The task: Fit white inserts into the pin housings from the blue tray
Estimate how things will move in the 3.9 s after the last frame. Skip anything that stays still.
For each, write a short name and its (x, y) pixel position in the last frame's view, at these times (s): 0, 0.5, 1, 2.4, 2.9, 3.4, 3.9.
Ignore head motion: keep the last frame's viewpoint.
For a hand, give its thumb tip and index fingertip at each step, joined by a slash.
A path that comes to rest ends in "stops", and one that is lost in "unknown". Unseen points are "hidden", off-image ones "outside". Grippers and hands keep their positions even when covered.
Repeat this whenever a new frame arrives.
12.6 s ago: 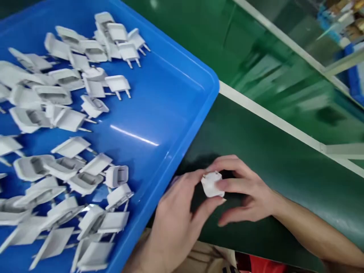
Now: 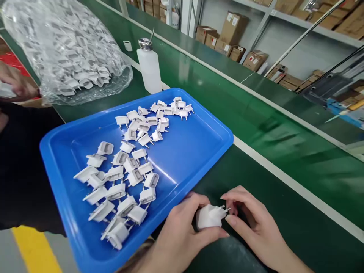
white charger housing with circuit insert: (205, 218) (204, 221) (205, 222) (207, 224) (211, 225) (217, 229) (218, 226)
white two-pin plug cap: (218, 215) (215, 217) (213, 207) (224, 222) (229, 223) (242, 219) (233, 223)
left hand: (220, 230)/(209, 212) (221, 238)/(211, 215) (210, 214)/(213, 213) (226, 240)/(223, 227) (220, 233)/(224, 226) (212, 230)/(223, 221) (226, 239)/(222, 215)
right hand: (226, 213)/(222, 205) (221, 216)/(214, 215) (229, 219)/(218, 199) (219, 227)/(220, 214) (227, 219)/(221, 215) (250, 228)/(236, 212) (236, 232)/(234, 225)

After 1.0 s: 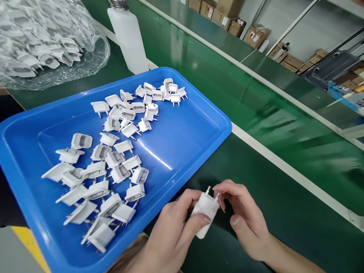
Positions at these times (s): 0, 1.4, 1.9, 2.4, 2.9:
white charger housing with circuit insert: (201, 219) (203, 220) (208, 222) (214, 224) (214, 221)
white two-pin plug cap: (209, 202) (221, 219) (227, 221) (242, 221) (231, 222)
left hand: (206, 211)/(210, 209) (223, 235)/(221, 222) (217, 229)/(221, 222) (208, 226)/(221, 216) (223, 234)/(219, 210)
right hand: (228, 218)/(215, 196) (217, 225)/(217, 211) (225, 217)/(218, 212) (251, 229)/(237, 214) (235, 231)/(232, 225)

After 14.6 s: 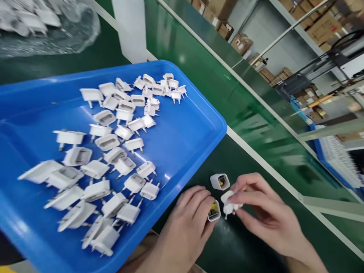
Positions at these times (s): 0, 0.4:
white two-pin plug cap: (230, 202) (234, 212)
right hand: (238, 207)/(228, 203) (229, 211)/(227, 209)

